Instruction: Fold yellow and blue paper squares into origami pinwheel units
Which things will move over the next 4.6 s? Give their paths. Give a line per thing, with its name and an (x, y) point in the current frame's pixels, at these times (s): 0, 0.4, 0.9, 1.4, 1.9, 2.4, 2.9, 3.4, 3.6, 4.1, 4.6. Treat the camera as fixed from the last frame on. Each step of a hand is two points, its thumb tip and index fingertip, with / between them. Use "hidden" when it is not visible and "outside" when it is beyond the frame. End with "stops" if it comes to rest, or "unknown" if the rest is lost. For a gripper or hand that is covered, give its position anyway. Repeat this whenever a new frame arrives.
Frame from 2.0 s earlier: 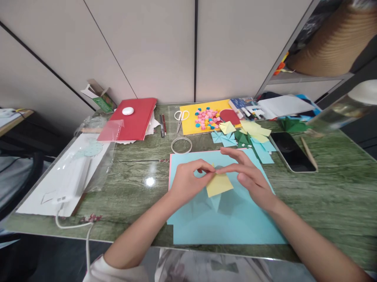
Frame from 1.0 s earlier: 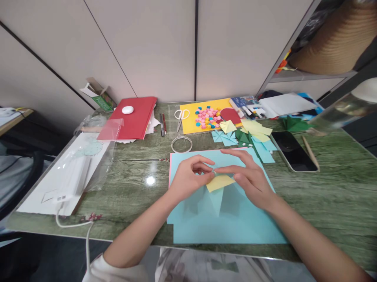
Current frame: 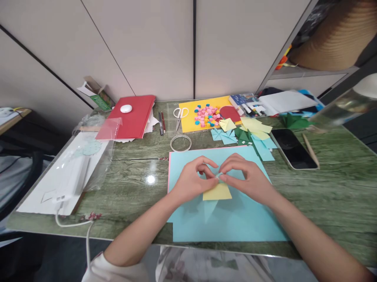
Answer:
yellow and blue origami pinwheel assembly: (216, 192) (215, 192) (217, 195) (217, 194) (213, 193) (216, 194) (214, 192) (215, 191) (216, 186) (214, 181) (215, 181)
left hand: (221, 181)/(220, 169) (223, 179)/(220, 172) (223, 181)/(223, 173) (223, 177)/(227, 173) (220, 176)/(221, 167) (221, 178)/(222, 170) (223, 181)/(221, 176) (220, 180)/(221, 180) stops

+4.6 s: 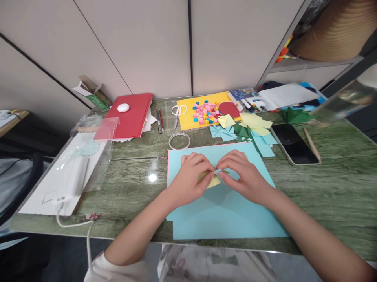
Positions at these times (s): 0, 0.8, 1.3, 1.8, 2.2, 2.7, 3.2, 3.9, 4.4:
yellow and blue origami pinwheel assembly: (214, 179) (212, 180) (219, 201) (228, 175) (229, 153) (215, 161) (213, 163) (224, 162) (222, 164)
folded blue paper unit: (219, 132) (219, 132) (222, 131) (225, 129) (213, 143) (198, 160) (197, 161) hidden hidden
left hand: (216, 174)/(218, 177) (215, 173)/(215, 178) (240, 129)/(238, 135) (231, 119)/(229, 124) (227, 165)/(232, 168) (218, 161)/(213, 166) (218, 164)/(216, 169) (221, 174)/(221, 163) (214, 168)/(220, 165)
right hand: (223, 174)/(223, 174) (224, 173)/(226, 174) (234, 188)/(238, 190) (247, 165)/(248, 167) (246, 160)/(249, 161) (231, 166)/(230, 169) (227, 170)/(225, 175) (241, 157)/(239, 157) (238, 164)/(232, 154)

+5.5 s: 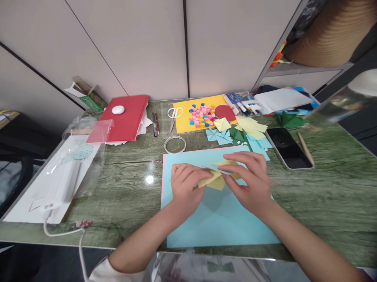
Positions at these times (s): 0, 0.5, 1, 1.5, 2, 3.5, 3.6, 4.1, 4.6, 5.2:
yellow and blue origami pinwheel assembly: (214, 177) (212, 176) (214, 178) (216, 182) (217, 179) (217, 194) (217, 194) (219, 192) (215, 172) (199, 157)
thin roll of tape: (175, 145) (175, 145) (175, 145) (175, 145) (175, 145) (175, 145) (175, 145) (175, 145) (175, 145) (183, 148)
left hand: (209, 174)/(214, 177) (206, 174)/(207, 179) (208, 178)/(209, 183) (210, 183)/(217, 187) (205, 182)/(213, 189) (213, 179)/(216, 171) (213, 178)/(215, 173) (214, 176)/(215, 176) (202, 165)/(199, 150) (193, 155)/(192, 157)
right hand: (228, 171)/(224, 170) (227, 174)/(220, 170) (227, 178)/(221, 176) (232, 180)/(223, 186) (230, 179)/(228, 189) (219, 175)/(219, 176) (218, 177)/(218, 177) (222, 175)/(219, 176) (229, 165)/(224, 165) (244, 157)/(239, 151)

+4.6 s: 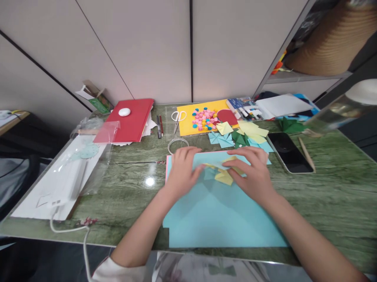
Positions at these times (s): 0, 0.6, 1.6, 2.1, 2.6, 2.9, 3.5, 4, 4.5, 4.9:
yellow and blue origami pinwheel assembly: (219, 172) (204, 157) (204, 157) (204, 157) (204, 157) (204, 157) (213, 161) (217, 176) (218, 169) (205, 170)
thin roll of tape: (178, 146) (188, 149) (203, 160) (203, 162) (211, 172) (173, 146) stops
left hand: (206, 166)/(204, 152) (198, 156)/(196, 158) (220, 177)/(218, 172) (217, 179)/(218, 174) (216, 180)/(219, 180) (181, 151)/(182, 149) (203, 161)/(200, 160) (204, 177)/(211, 182) (224, 180)/(223, 178) (210, 171)/(208, 166)
right hand: (232, 166)/(228, 167) (246, 159)/(242, 153) (229, 171)/(223, 162) (227, 172)/(227, 173) (240, 158)/(239, 158) (225, 163)/(226, 143) (231, 177)/(236, 177) (237, 174)/(270, 151) (239, 167)/(255, 160) (232, 188)/(226, 182)

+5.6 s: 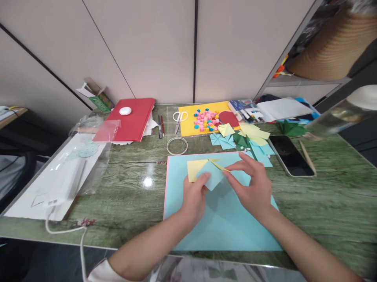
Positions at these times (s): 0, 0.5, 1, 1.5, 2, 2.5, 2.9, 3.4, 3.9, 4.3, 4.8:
yellow and blue origami pinwheel assembly: (208, 172) (219, 175) (220, 193) (221, 190) (218, 189) (215, 180) (213, 183) (212, 184) (216, 187) stops
left hand: (214, 173)/(211, 166) (218, 187)/(215, 191) (220, 178)/(216, 173) (220, 173)/(215, 170) (218, 173)/(214, 169) (207, 169)/(215, 167) (212, 165)/(214, 166) (216, 171)/(217, 174) (220, 174)/(221, 176) (219, 175)/(223, 172) (217, 174)/(216, 163)
right hand: (230, 173)/(243, 153) (235, 169)/(243, 144) (228, 181)/(225, 171) (233, 174)/(221, 170) (234, 173)/(220, 169) (244, 184)/(221, 165) (234, 185)/(216, 165) (237, 177)/(222, 170) (231, 171)/(231, 170) (232, 172)/(231, 173) (229, 175)/(228, 177)

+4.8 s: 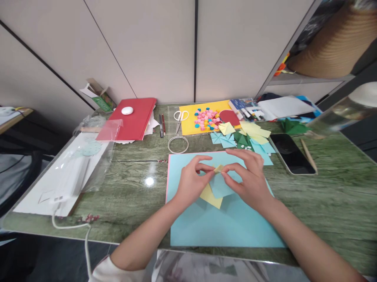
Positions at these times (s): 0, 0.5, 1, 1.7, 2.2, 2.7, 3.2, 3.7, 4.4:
yellow and blue origami pinwheel assembly: (216, 186) (215, 189) (217, 190) (214, 194) (215, 194) (213, 192) (214, 193) (214, 191) (216, 168)
left hand: (217, 171)/(216, 161) (219, 174)/(216, 163) (221, 175)/(218, 166) (220, 177)/(218, 167) (220, 178)/(220, 169) (221, 177)/(219, 170) (223, 177)/(221, 171) (223, 177)/(222, 174) (220, 174)/(221, 172)
right hand: (229, 172)/(227, 174) (225, 174)/(224, 175) (226, 173)/(225, 175) (222, 176)/(225, 178) (223, 176)/(223, 180) (224, 174)/(224, 179) (223, 175)/(224, 179) (225, 176)/(226, 182) (227, 172)/(226, 174)

